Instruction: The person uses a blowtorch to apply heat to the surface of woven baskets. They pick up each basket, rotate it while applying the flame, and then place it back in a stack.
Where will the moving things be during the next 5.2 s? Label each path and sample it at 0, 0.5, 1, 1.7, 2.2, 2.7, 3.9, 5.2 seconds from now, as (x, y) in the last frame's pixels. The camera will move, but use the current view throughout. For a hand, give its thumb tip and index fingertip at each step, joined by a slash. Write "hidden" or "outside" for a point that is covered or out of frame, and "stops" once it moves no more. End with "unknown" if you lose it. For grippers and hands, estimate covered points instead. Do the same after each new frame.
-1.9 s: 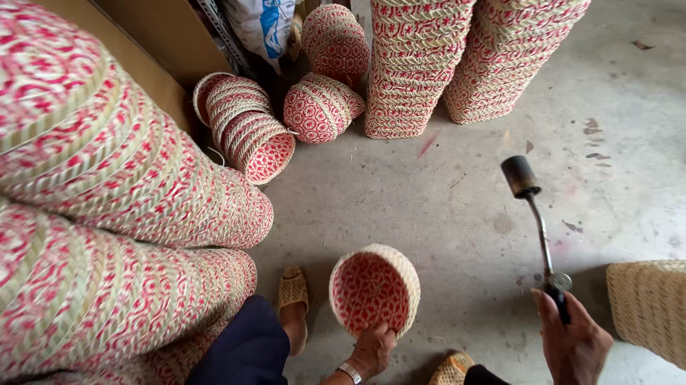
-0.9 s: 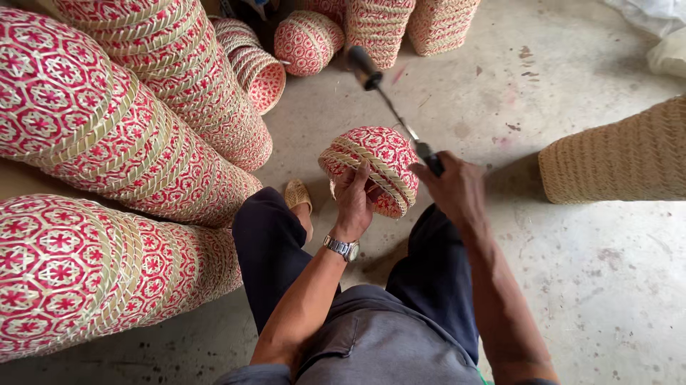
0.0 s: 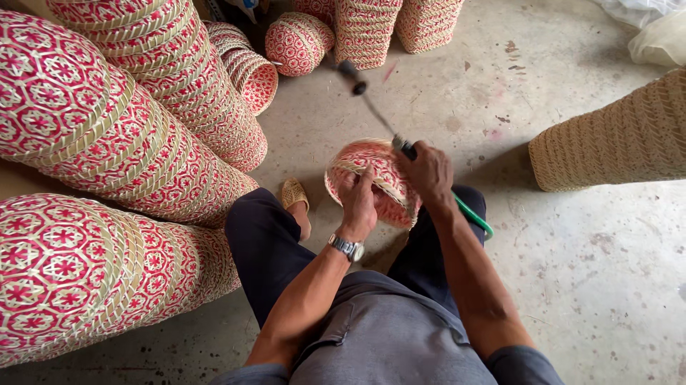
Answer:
gas blowtorch: (379, 115) (433, 134) (435, 148) (424, 162) (420, 166) (421, 169) (435, 129) (399, 165)
red woven dome basket with white loop: (372, 180) (324, 127) (305, 136) (296, 106) (292, 103) (285, 99) (310, 137) (309, 126)
left hand: (369, 165)/(372, 173) (298, 133)/(306, 129) (240, 124)/(258, 126) (240, 133)/(259, 113) (225, 125)/(244, 107) (207, 112)/(228, 98) (268, 114)/(266, 136) (280, 135)/(288, 124)
right hand: (392, 153)/(415, 158) (470, 171)/(474, 187) (479, 184)/(485, 205) (465, 199)/(475, 218) (468, 202)/(474, 220) (468, 202)/(479, 224) (490, 164)/(496, 185) (445, 195)/(449, 192)

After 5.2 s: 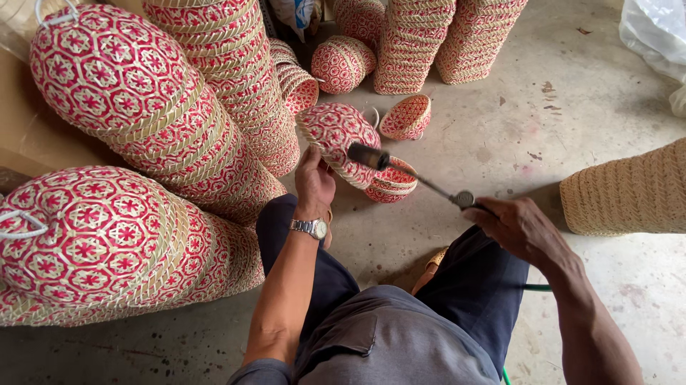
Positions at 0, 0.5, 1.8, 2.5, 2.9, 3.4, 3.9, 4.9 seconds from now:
gas blowtorch: (426, 182) (439, 168) (462, 140) (462, 146) (433, 120) (461, 131) (451, 146) (453, 108)
red woven dome basket with white loop: (340, 141) (325, 138) (355, 143) (325, 115) (357, 129) (371, 144) (369, 142) (424, 199)
left hand: (312, 147)/(320, 137) (286, 147)/(296, 136) (317, 147)/(326, 137) (345, 178)/(354, 160) (366, 195)/(374, 179) (379, 210)/(386, 193) (369, 207)/(372, 198) (395, 162)/(378, 130)
right hand: (469, 213)/(472, 211) (484, 206)/(485, 214) (510, 182)/(507, 196) (505, 190)/(506, 190) (468, 163)/(473, 165) (482, 180)/(495, 182) (478, 195)/(485, 194) (469, 167)/(482, 162)

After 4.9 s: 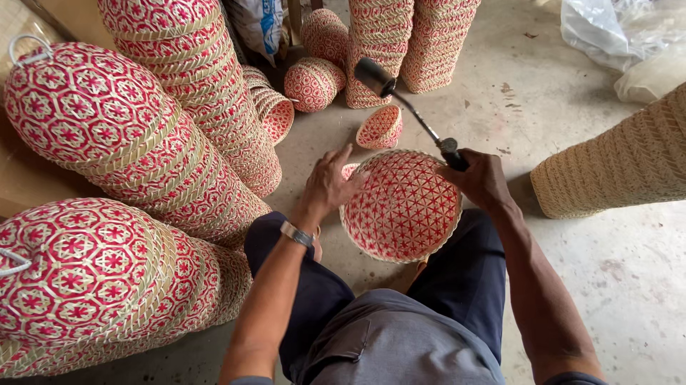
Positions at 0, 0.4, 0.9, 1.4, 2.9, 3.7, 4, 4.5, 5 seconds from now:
gas blowtorch: (418, 118) (412, 144) (376, 194) (374, 195) (405, 187) (424, 192) (423, 178) (410, 193) (436, 179)
red woven dome basket with white loop: (401, 205) (370, 194) (325, 162) (318, 157) (317, 157) (323, 155) (338, 162) (349, 162) (341, 167)
left hand: (369, 173)/(351, 145) (328, 205)/(334, 202) (314, 205)/(309, 193) (313, 204)/(299, 188) (309, 201)/(297, 187) (293, 187)/(291, 176) (303, 187)/(304, 178) (318, 188)/(315, 178) (308, 188)/(306, 176)
right hand: (440, 172)/(451, 166) (437, 188)/(444, 188) (404, 224)/(416, 223) (402, 225)/(414, 224) (436, 220)/(444, 221) (455, 231)/(464, 245) (451, 213)/(460, 223) (439, 222)/(451, 227) (457, 214)/(468, 228)

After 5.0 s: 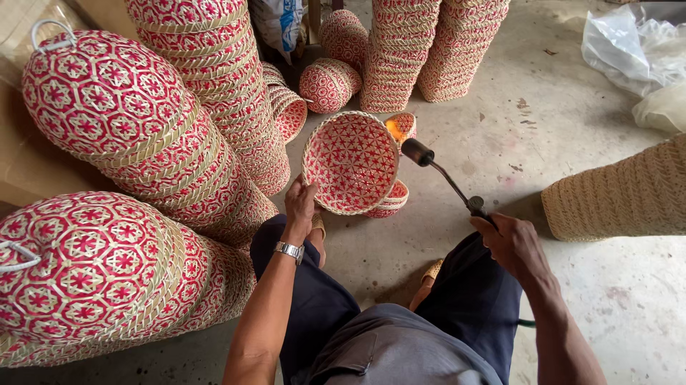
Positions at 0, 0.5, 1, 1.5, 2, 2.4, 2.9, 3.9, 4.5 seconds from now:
gas blowtorch: (450, 181) (395, 205) (459, 147) (403, 202) (447, 165) (395, 177) (394, 173) (462, 147) (453, 144)
red woven dome basket with white loop: (350, 163) (375, 166) (365, 172) (363, 160) (356, 184) (336, 176) (358, 158) outside (29, 264)
left hand: (316, 183)/(314, 171) (333, 183)/(336, 176) (341, 206)/(340, 195) (339, 195)/(331, 179) (341, 225)/(337, 208) (309, 202)/(296, 180) (339, 199)/(329, 180) outside (27, 343)/outside
right hand: (470, 217)/(480, 231) (426, 225)/(435, 225) (470, 201)/(474, 208) (430, 222)/(442, 223) (466, 210)/(473, 226) (440, 212)/(447, 217) (437, 213)/(444, 225) (485, 192)/(494, 212) (474, 188)/(486, 209)

